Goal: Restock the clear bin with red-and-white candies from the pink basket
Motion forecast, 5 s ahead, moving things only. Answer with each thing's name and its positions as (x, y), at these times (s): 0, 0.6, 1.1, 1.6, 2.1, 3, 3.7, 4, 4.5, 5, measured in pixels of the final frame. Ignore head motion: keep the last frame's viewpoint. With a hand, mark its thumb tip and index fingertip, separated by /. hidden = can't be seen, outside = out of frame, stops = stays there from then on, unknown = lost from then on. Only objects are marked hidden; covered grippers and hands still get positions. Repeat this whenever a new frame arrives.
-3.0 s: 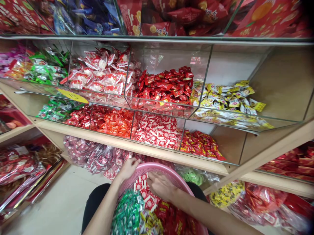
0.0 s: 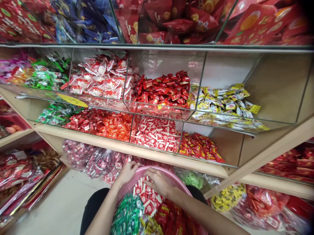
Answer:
red-and-white wrapped candy: hidden hidden hidden (149, 134) (145, 163) hidden hidden hidden hidden hidden
right hand: (145, 181)/(145, 179) (143, 155)/(140, 155) (149, 135)/(148, 138) (150, 131)/(148, 133) (153, 161)/(150, 163) (161, 172)/(159, 174) (166, 145)/(158, 146) (160, 143)/(159, 141) (162, 183)/(161, 177) (163, 187)/(159, 182)

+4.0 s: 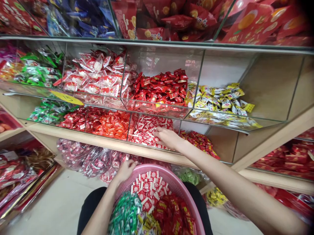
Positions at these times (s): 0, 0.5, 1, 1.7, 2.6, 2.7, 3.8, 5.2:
right hand: (158, 141)/(156, 139) (160, 181)/(159, 175) (161, 185)/(157, 180) (153, 169)/(154, 168) (163, 142)/(161, 139) (163, 141)/(160, 139) (170, 172)/(165, 171) (168, 181)/(163, 179)

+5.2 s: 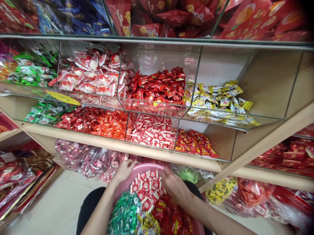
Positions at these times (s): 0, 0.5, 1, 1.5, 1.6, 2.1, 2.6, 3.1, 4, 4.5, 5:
red-and-white wrapped candy: hidden hidden (160, 130) (164, 172) (165, 175) hidden hidden hidden hidden hidden hidden
right hand: (167, 180)/(161, 178) (161, 134)/(159, 135) (163, 135)/(161, 135) (166, 175)/(167, 169) (167, 177)/(167, 170) (169, 180)/(166, 177) (171, 182)/(165, 176) (170, 183)/(163, 177) (163, 135)/(163, 137) (163, 135)/(162, 137) (155, 187)/(154, 189)

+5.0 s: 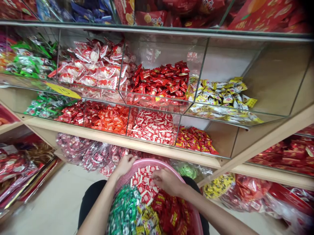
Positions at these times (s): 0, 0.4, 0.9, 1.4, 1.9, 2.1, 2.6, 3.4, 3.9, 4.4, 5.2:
pink plastic basket of candies: (155, 200) (154, 201) (154, 201) (154, 195) (153, 191) (153, 190) (154, 196) (155, 200) (153, 194) (155, 192) (155, 197)
right hand: (155, 180)/(154, 183) (151, 187)/(149, 189) (151, 188)/(152, 184) (146, 180)/(149, 176) (161, 140)/(159, 139) (161, 141)/(158, 140) (153, 160)/(155, 159) (155, 197)/(154, 195) (156, 149)/(157, 151) (152, 127)/(157, 125) (154, 129)/(156, 123)

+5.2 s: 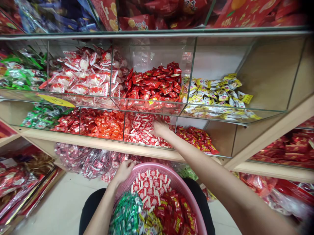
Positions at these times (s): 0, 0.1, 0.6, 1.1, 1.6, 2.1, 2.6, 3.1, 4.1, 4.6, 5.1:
right hand: (152, 133)/(154, 126) (152, 133)/(152, 127) (153, 132)/(151, 125) (148, 134)/(148, 126) (161, 191)/(158, 176) (152, 164)/(150, 157) (152, 135)/(152, 129) (154, 134)/(152, 128) (160, 189)/(158, 173) (158, 188)/(155, 173) (151, 137)/(150, 134)

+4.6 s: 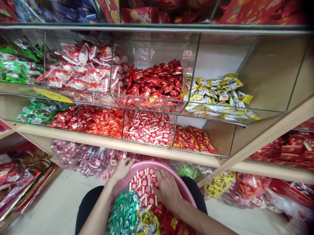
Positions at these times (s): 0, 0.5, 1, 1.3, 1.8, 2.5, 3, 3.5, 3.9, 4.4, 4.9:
red-and-white wrapped candy: hidden hidden hidden (153, 132) (147, 170) hidden hidden hidden hidden hidden hidden
right hand: (156, 186)/(153, 171) (150, 135)/(149, 132) (153, 133)/(152, 133) (153, 133)/(152, 134) (147, 165)/(148, 168) (155, 171)/(155, 171) (156, 133)/(155, 130) (158, 138)/(156, 132) (157, 136)/(153, 129) (154, 134)/(150, 123) (148, 167)/(143, 166)

